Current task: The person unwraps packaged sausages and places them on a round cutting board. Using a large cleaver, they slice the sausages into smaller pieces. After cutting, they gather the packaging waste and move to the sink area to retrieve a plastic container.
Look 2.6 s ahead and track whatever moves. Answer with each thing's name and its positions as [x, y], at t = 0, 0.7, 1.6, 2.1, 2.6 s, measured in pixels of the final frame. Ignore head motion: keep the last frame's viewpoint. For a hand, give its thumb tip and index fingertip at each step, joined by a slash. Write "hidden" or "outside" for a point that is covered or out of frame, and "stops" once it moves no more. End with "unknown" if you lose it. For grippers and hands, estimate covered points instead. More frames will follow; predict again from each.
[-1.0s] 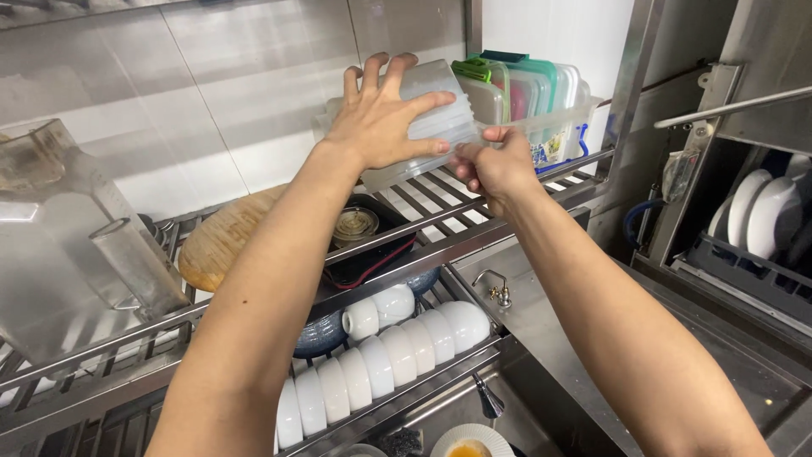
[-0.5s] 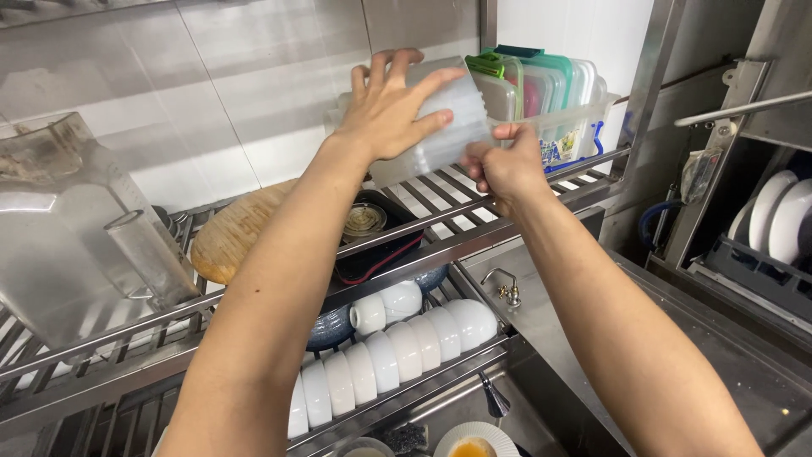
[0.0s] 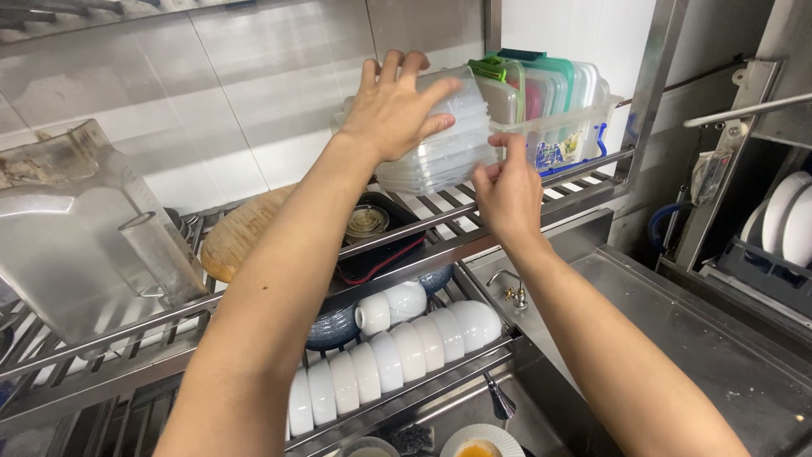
stack of clear plastic containers: [431, 132] [443, 115] [443, 140] [450, 172] [450, 172]
clear rectangular plastic container: hidden [436, 158] [598, 214] [647, 377] [629, 403]
left hand: [454, 125]/[457, 88] [459, 150]/[474, 91] [467, 166]/[470, 131] [489, 132]/[530, 96] [503, 102]/[517, 97]
right hand: [481, 168]/[492, 144] [466, 146]/[493, 133] [730, 238]/[748, 273] [772, 392]/[799, 399] [737, 432]/[746, 425]

